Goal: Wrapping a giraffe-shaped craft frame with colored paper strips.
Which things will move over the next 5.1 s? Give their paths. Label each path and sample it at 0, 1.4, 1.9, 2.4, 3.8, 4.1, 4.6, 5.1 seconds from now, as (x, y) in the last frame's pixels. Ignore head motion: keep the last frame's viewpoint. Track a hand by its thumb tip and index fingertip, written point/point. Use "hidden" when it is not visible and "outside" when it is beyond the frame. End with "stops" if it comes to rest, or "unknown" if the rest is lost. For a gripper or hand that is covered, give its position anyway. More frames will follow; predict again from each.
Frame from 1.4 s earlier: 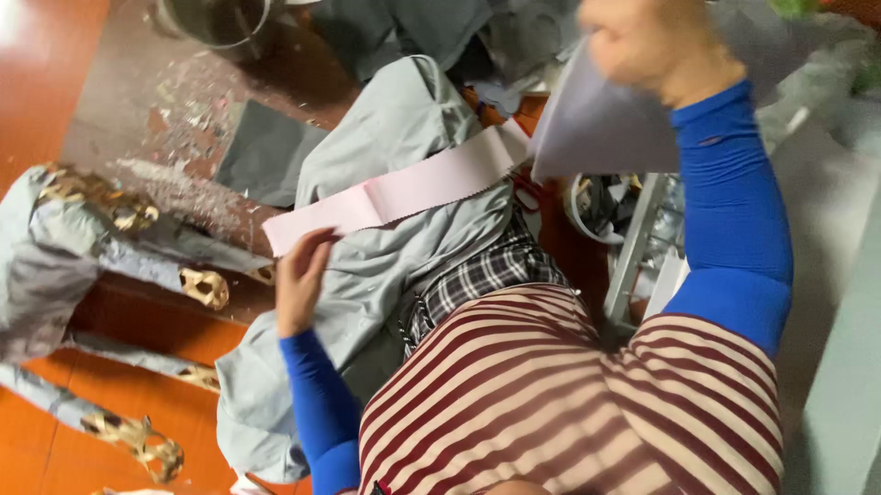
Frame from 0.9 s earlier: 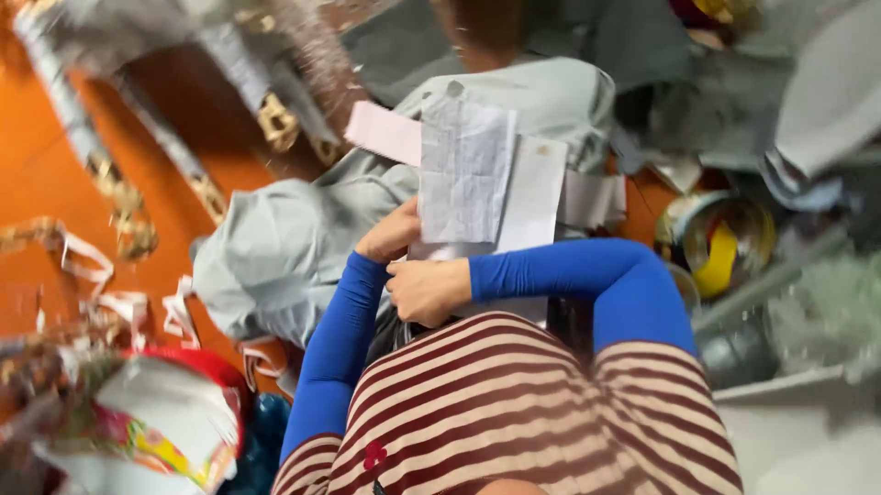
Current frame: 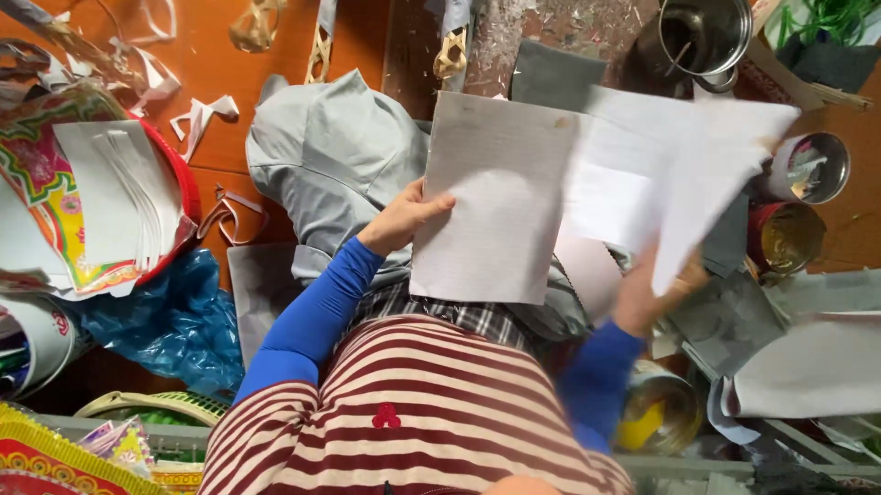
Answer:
white paper sheet with a brown spot: (496, 199) (494, 256) (496, 249) (430, 184) (347, 182) (351, 178) (362, 194) (334, 218)
white paper sheet with a blue mark: hidden hidden hidden hidden (320, 103) (334, 86) (305, 102) (282, 139)
left hand: (452, 200)/(460, 185) (468, 229)/(475, 229) (461, 230)/(473, 222) (372, 200)/(387, 189) (330, 195)/(344, 174) (335, 198)/(344, 173) (310, 195)/(327, 189) (206, 149)/(242, 127)

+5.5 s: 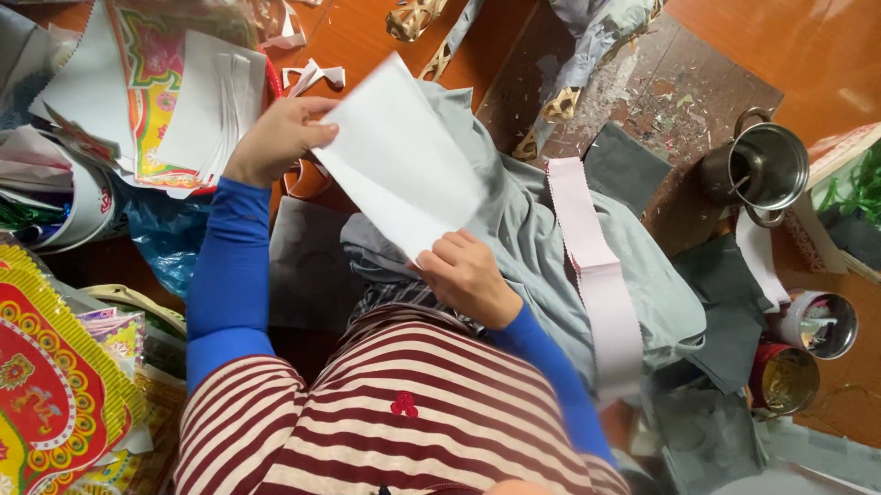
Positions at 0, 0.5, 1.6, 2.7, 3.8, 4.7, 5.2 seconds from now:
white paper sheet with a brown spot: (413, 179) (509, 166) (523, 186) (443, 194) (485, 200) (524, 192) (513, 238)
white paper sheet with a blue mark: (396, 151) (224, 107) (279, 261) stops
torn half sheet of white paper: hidden hidden hidden hidden (397, 174) (345, 216) (345, 216)
left hand: (335, 131)/(347, 109) (135, 98)/(122, 69) (475, 147)/(482, 145) (433, 152)/(431, 144) (451, 171)/(452, 138) (472, 173)/(472, 150) (503, 210)/(504, 213)
right hand: (413, 269)/(428, 268) (561, 227)/(556, 231) (587, 224)/(615, 205) (508, 163)/(502, 167) (501, 221)/(497, 229) (541, 222)/(538, 230) (662, 201)/(688, 203)

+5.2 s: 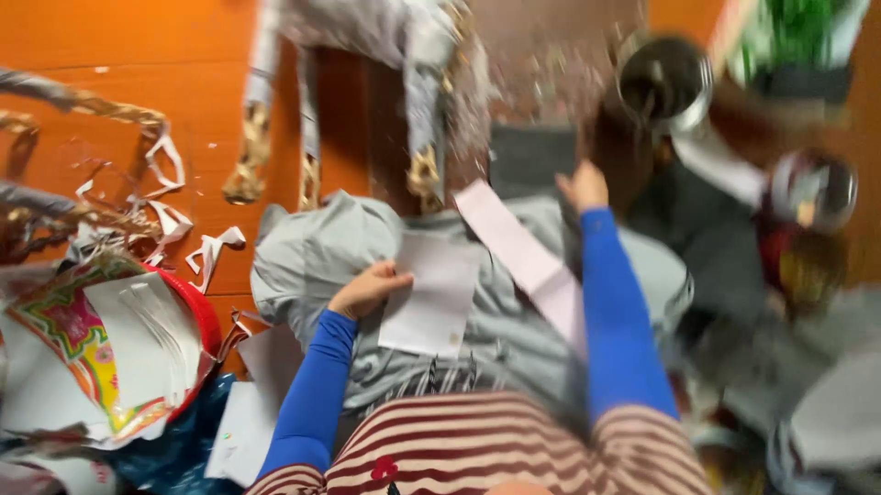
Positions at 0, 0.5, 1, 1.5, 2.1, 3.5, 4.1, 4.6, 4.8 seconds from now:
white paper sheet with a brown spot: (431, 293) (428, 292) (418, 290) (395, 278) (385, 251) (396, 247) (410, 262) (416, 280) (418, 268)
black paper sheet: (533, 159) (536, 163) (542, 158) (410, 252) (391, 228) (398, 249) (409, 264) (415, 272) (416, 265)
paper-covered bamboo giraffe frame: (365, 28) (365, 28) (365, 28) (365, 28) (365, 28) (365, 28) (365, 28) (370, 46) (436, 145)
left hand: (407, 275)/(411, 276) (408, 274)/(412, 277) (397, 276)/(409, 273) (366, 271)/(372, 264) (350, 255)/(358, 254) (356, 254)/(337, 236) (377, 254)/(387, 249) (384, 268)/(389, 249) (387, 262)/(388, 241)
right hand: (554, 178)/(577, 167) (559, 185)/(575, 178) (508, 215)/(518, 210) (448, 298)/(438, 274) (441, 268)/(430, 251) (437, 260)/(432, 239) (461, 170)/(457, 158) (441, 188)/(451, 161) (462, 205)/(463, 195)

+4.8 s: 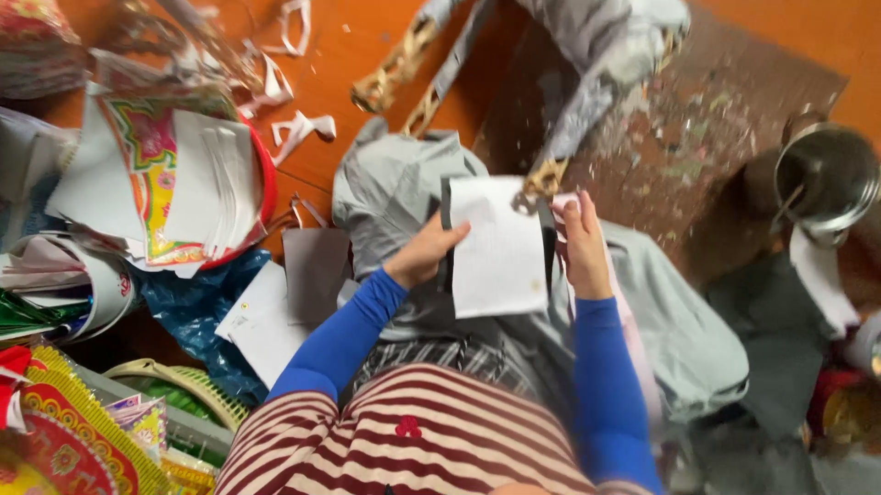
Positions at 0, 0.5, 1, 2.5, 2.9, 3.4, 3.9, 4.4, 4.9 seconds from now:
white paper sheet with a brown spot: (496, 247) (507, 229) (527, 238) (533, 214) (514, 184) (513, 187) (513, 187) (546, 202) (557, 206)
black paper sheet: (496, 245) (505, 231) (521, 238) (498, 230) (518, 214) (518, 207) (517, 209) (533, 225) (533, 226)
paper-covered bamboo giraffe frame: (613, 30) (613, 30) (613, 30) (613, 30) (613, 30) (613, 30) (613, 30) (551, 47) (541, 44)
left hand: (470, 231)/(477, 209) (471, 213)/(477, 205) (492, 210)/(509, 217) (485, 194)/(505, 203) (485, 190)/(520, 207) (517, 220)/(512, 207) (522, 201)/(508, 179) (550, 198)/(536, 161) (554, 209)/(548, 170)
right hand: (569, 206)/(571, 193) (555, 264)/(560, 242) (596, 255)/(616, 229) (518, 264)/(517, 254) (543, 229)/(554, 221) (547, 204)/(557, 208) (535, 205)/(541, 208) (541, 202)/(536, 199) (556, 200)/(546, 194)

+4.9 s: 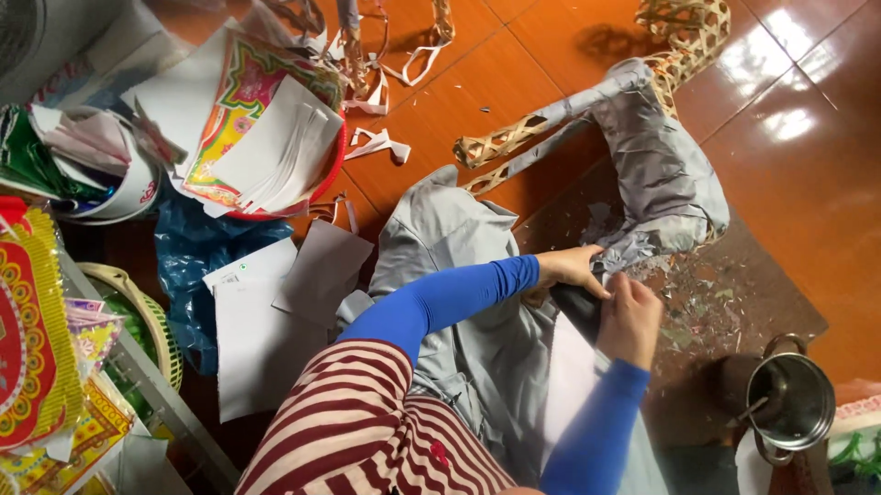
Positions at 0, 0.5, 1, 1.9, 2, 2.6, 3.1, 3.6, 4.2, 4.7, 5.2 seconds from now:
white paper sheet with a brown spot: (608, 296) (617, 305) (615, 303) (619, 320) (618, 317) (616, 304) (614, 293) (610, 298) (617, 296) (624, 296) (622, 290)
black paper sheet: (581, 302) (594, 306) (583, 294) (585, 317) (586, 320) (589, 316) (585, 310) (581, 316) (591, 314) stops
paper-covered bamboo giraffe frame: (658, 158) (669, 151) (688, 153) (729, 210) (709, 257) (730, 269) (706, 265) (699, 269) (700, 277) (712, 285) (730, 289)
left hand: (607, 297)/(611, 261) (618, 297)/(615, 257) (612, 298)/(618, 275) (620, 311)/(620, 295) (626, 310)/(624, 301) (630, 314)/(624, 300) (621, 307)/(614, 299) (616, 309)/(609, 305) (617, 308)/(615, 302) (625, 308)/(621, 299) (629, 304)/(620, 297)
right hand: (617, 290)/(609, 282) (559, 337)/(554, 324) (601, 303)/(588, 306) (607, 326)/(606, 319) (610, 322)/(605, 323) (616, 301)/(626, 311) (602, 331)/(623, 313) (585, 333)/(607, 313) (566, 315)/(641, 315) (563, 326)/(648, 320) (604, 362)/(631, 356)

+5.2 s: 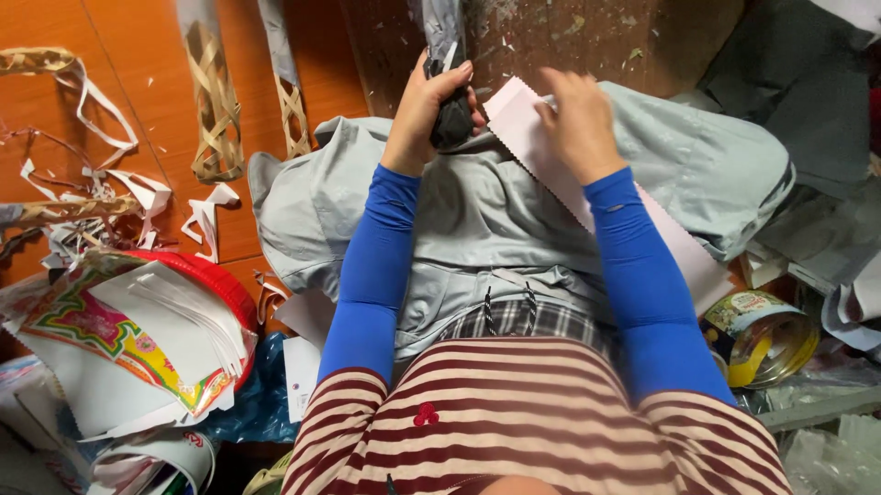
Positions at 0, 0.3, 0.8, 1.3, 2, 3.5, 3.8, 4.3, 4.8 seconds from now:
black paper sheet: (452, 117) (453, 110) (440, 122) (434, 131) (437, 128) (442, 121) (443, 112) (456, 97) (463, 92)
pink and red serrated paper strip: (606, 199) (606, 199) (603, 209) (565, 179) (671, 68) outside outside (605, 70) (554, 95)
paper-covered bamboo giraffe frame: (442, 19) outside outside outside outside outside outside outside outside
left hand: (467, 65)/(458, 61) (468, 59)/(457, 58) (456, 75)/(446, 65) (451, 83)/(441, 67) (458, 85)/(447, 59) (461, 80)/(448, 52) (465, 70)/(454, 43) (477, 56)/(464, 47) (448, 25)/(477, 35)
right hand: (527, 118)/(537, 84) (535, 154)/(549, 96) (550, 131)/(549, 118) (552, 130)/(553, 124) outside outside outside (550, 17)/outside (480, 97)/(481, 69)

